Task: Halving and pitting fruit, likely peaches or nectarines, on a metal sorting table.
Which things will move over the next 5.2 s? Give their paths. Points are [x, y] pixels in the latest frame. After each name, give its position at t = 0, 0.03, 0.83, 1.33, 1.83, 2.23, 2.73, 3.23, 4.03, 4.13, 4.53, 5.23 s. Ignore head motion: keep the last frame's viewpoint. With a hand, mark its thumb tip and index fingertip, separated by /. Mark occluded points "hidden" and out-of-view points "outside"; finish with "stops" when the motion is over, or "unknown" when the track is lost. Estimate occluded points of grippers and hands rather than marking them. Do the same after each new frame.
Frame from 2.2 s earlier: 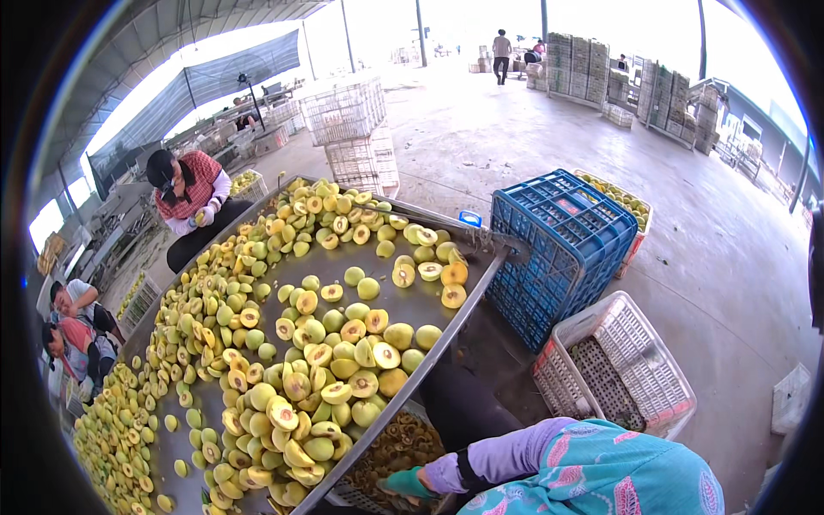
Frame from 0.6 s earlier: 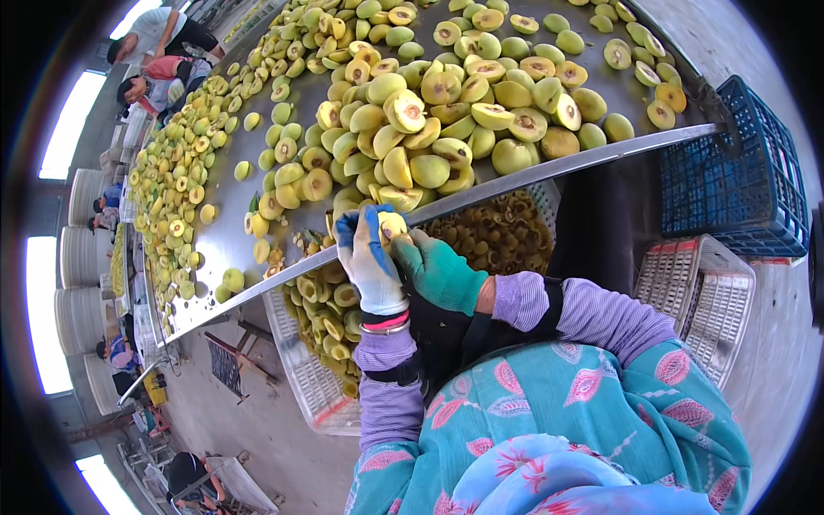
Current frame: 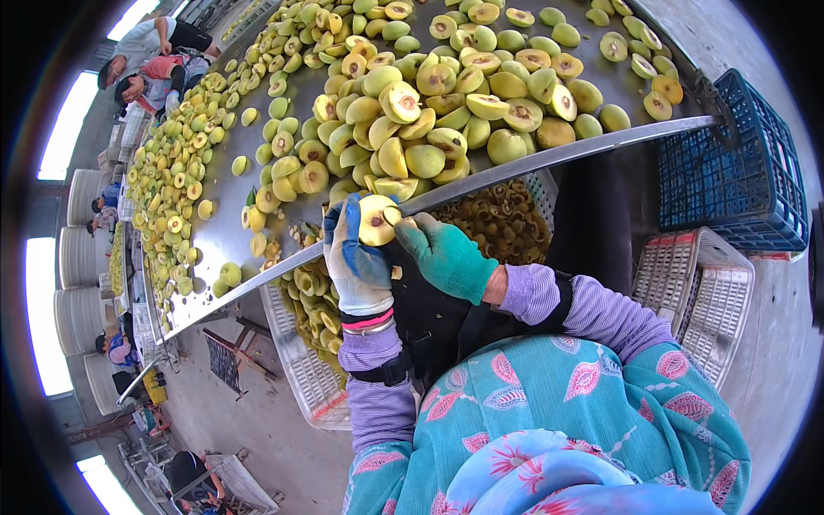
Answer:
wooden-handled pitting knife: [397, 221] [396, 222] [432, 289] [432, 298] [437, 298] [448, 264] [393, 218] [382, 226] [395, 243] [400, 245] [428, 291] [405, 240]
yellow-green peach half: [376, 220] [376, 221] [402, 226] [391, 251] [338, 298] hidden hidden hidden hidden hidden hidden hidden
yellow-green peach half: hidden hidden hidden hidden hidden hidden [343, 212] [356, 234] [381, 228] [390, 227] [330, 289] hidden
left hand: [368, 209]/[363, 193] [367, 208]/[362, 193] [392, 198]/[402, 194] [377, 218]/[395, 224] [329, 268]/[330, 266] [341, 189]/[326, 191] [333, 198]/[336, 189] [329, 214]/[352, 191] [357, 205]/[368, 198] [368, 206]/[377, 202] [313, 258]/[325, 253] [358, 211]/[366, 188]
right hand: [399, 234]/[410, 231] [398, 233]/[409, 231] [399, 236]/[403, 250] [394, 255]/[411, 292] [403, 278]/[419, 306] [418, 222]/[427, 255] [370, 181]/[377, 201] [378, 218]/[386, 228] [388, 246]/[394, 251] [390, 246]/[394, 256] [403, 252]/[415, 289] [384, 193]/[391, 220]

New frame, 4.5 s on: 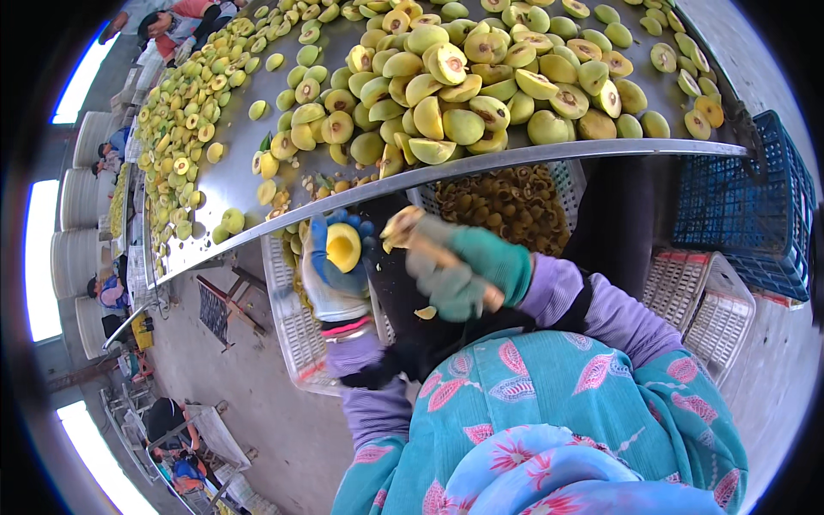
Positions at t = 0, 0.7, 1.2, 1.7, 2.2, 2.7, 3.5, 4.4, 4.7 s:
wooden-handled pitting knife: [448, 261] [431, 204] [427, 192] [421, 211] [439, 265] [468, 239] [424, 191] [466, 245] [464, 225]
yellow-green peach half: hidden [390, 172] [401, 189] [413, 194] [415, 200] [336, 270] hidden hidden hidden
yellow-green peach half: [367, 145] [367, 145] [367, 145] [367, 145] [367, 145] [367, 145] [400, 185] hidden hidden
left hand: [328, 211]/[341, 207] [387, 166]/[397, 145] [362, 168]/[404, 161] [406, 178]/[391, 158] [409, 175]/[411, 163] [313, 237]/[324, 241] [364, 160]/[405, 151] [324, 150]/[304, 165] [352, 127]/[323, 115]
right hand: [428, 217]/[435, 257] [417, 153]/[418, 183] [422, 203]/[439, 198] [411, 214]/[426, 220] [412, 206]/[419, 242] [443, 217]/[451, 238] [420, 201]/[439, 197] [452, 205]/[451, 234] [442, 173]/[446, 212]

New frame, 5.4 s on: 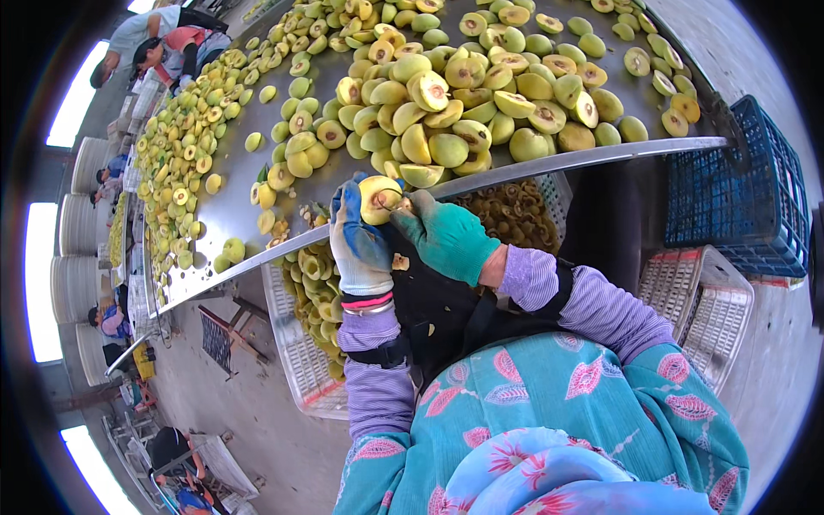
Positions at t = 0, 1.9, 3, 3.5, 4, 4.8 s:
wooden-handled pitting knife: [400, 206] [430, 284] [420, 213] [422, 228] [476, 250] [395, 193]
yellow-green peach half: [379, 200] [335, 275] hidden hidden hidden hidden
yellow-green peach half: [420, 174] [420, 174] [420, 174] [420, 174] [420, 174] [371, 191]
left hand: [353, 189]/[361, 176] [343, 236]/[348, 236] [380, 178]/[398, 175] [383, 180]/[400, 181] [335, 231]/[332, 227] [345, 188]/[359, 167]
right hand: [396, 214]/[415, 207] [412, 235]/[420, 273] [413, 220]/[435, 214] [412, 231]/[415, 231] [459, 217]/[460, 246] [393, 201]/[415, 197]

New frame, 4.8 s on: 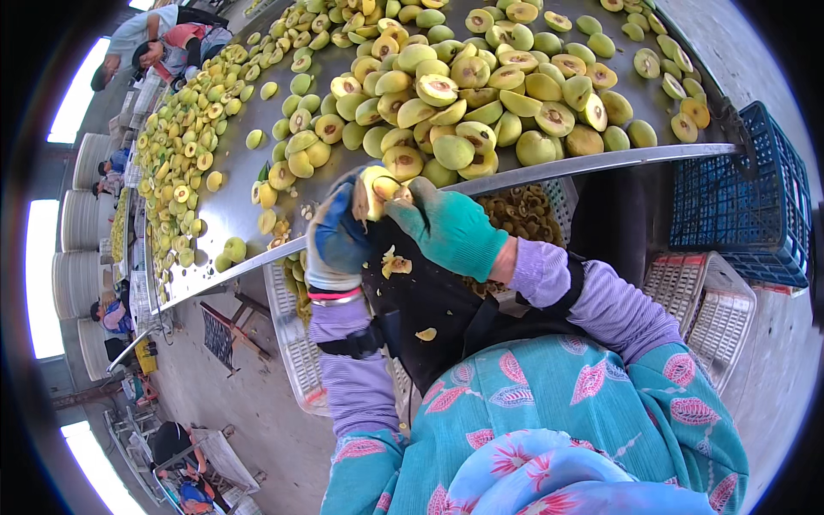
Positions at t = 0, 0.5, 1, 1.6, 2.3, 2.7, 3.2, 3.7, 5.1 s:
wooden-handled pitting knife: [400, 194] [407, 224] [424, 293] [468, 240] [428, 214] [423, 223] [433, 288] [471, 260] [431, 203]
yellow-green peach half: [376, 192] [398, 206] [354, 252] hidden hidden hidden hidden hidden hidden
yellow-green peach half: hidden hidden [405, 191] [402, 172] [410, 215] [411, 210] [390, 245] hidden hidden
yellow-green peach half: [403, 162] [403, 162] [403, 162] [403, 162] [403, 162] [403, 162] [403, 162] [401, 168] [424, 190]
left hand: [349, 189]/[364, 167] [363, 183]/[397, 178] [324, 234]/[347, 224] [417, 178]/[393, 157] [402, 199]/[399, 178] [400, 195]/[382, 172] [358, 222]/[377, 211] [410, 170]/[380, 151] [400, 172]/[402, 160]
right hand: [399, 204]/[421, 199] [403, 233]/[414, 218] [395, 254]/[411, 293] [455, 185]/[447, 215] [426, 220]/[448, 213] [415, 228]/[426, 229] [401, 248]/[410, 290] [457, 208]/[453, 236] [428, 204]/[427, 209]

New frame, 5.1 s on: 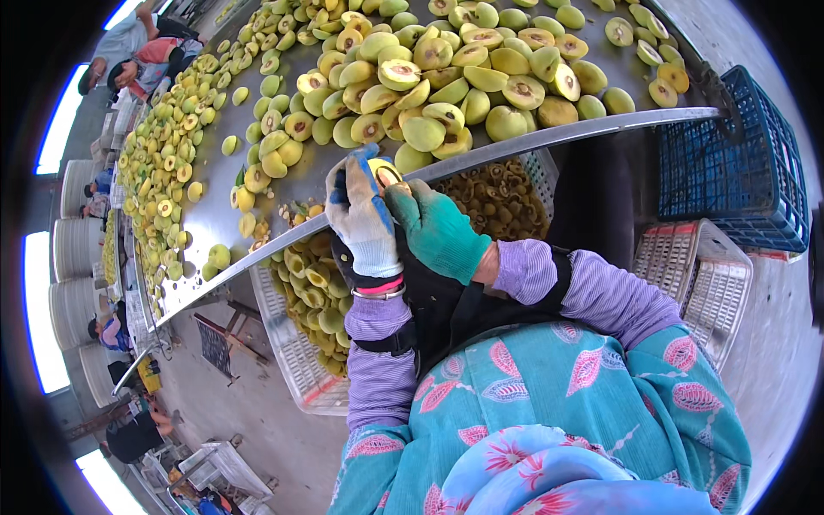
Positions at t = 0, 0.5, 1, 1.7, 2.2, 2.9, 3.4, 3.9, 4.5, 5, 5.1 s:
wooden-handled pitting knife: [400, 189] [416, 251] [471, 260] [392, 190] [394, 202] [423, 267] [436, 256] [386, 184] [394, 202] [398, 198] [402, 204]
yellow-green peach half: [384, 175] [408, 173] hidden hidden hidden hidden hidden hidden hidden hidden hidden
yellow-green peach half: [368, 127] [368, 127] [368, 127] [367, 185] [378, 188] [396, 200] hidden hidden hidden hidden hidden
yellow-green peach half: [348, 131] [348, 131] [348, 131] [348, 131] [348, 131] [348, 131] [344, 130] [358, 183] [381, 188] [386, 185] [392, 184]
left hand: [365, 161]/[367, 149] [405, 152]/[409, 146] [321, 188]/[311, 185] [338, 161]/[365, 149] [357, 160]/[370, 157] [374, 165]/[391, 165] [350, 131]/[321, 132] [329, 159]/[361, 147] [347, 168]/[364, 162] [355, 166]/[371, 160] [370, 164]/[381, 160]
right hand: [396, 191]/[398, 197] [394, 181]/[384, 215] [459, 217]/[457, 241] [384, 198]/[403, 195] [385, 203]/[396, 208] [389, 212]/[387, 244] [411, 220]/[416, 255] [379, 194]/[403, 192] [389, 206]/[400, 203] [392, 202]/[401, 199] [391, 203]/[399, 206]

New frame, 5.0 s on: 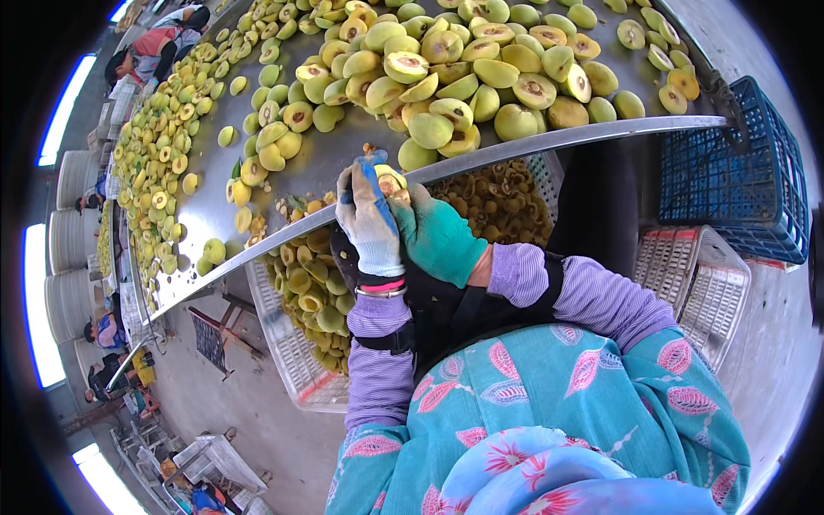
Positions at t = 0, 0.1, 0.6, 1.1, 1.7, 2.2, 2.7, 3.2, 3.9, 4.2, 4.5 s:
wooden-handled pitting knife: [400, 197] [404, 203] [434, 258] [469, 248] [419, 179] [415, 201] [435, 264] [461, 250] [412, 180] [393, 186] [399, 189]
yellow-green peach half: hidden hidden hidden hidden [392, 173] [399, 194] [410, 191] [325, 268] hidden hidden hidden
yellow-green peach half: [417, 154] [417, 154] [417, 154] [417, 154] [417, 154] [417, 154] [417, 154] [417, 154] [339, 162] [376, 185] [382, 187]
left hand: [358, 164]/[373, 157] [373, 161]/[384, 157] [379, 161]/[403, 168] [307, 244]/[304, 254] [365, 170]/[386, 130] [376, 171]/[396, 160] [388, 160]/[403, 163] [303, 232]/[314, 232] [332, 153]/[342, 144] [341, 165]/[368, 144] [360, 170]/[366, 152]
right hand: [395, 201]/[404, 197] [394, 203]/[401, 205] [399, 198]/[403, 239] [433, 202]/[432, 228] [417, 185]/[435, 185] [406, 207]/[414, 212] [402, 199]/[400, 238] [436, 212]/[441, 246] [414, 184]/[417, 191] [388, 194]/[410, 191] [391, 199]/[412, 193]

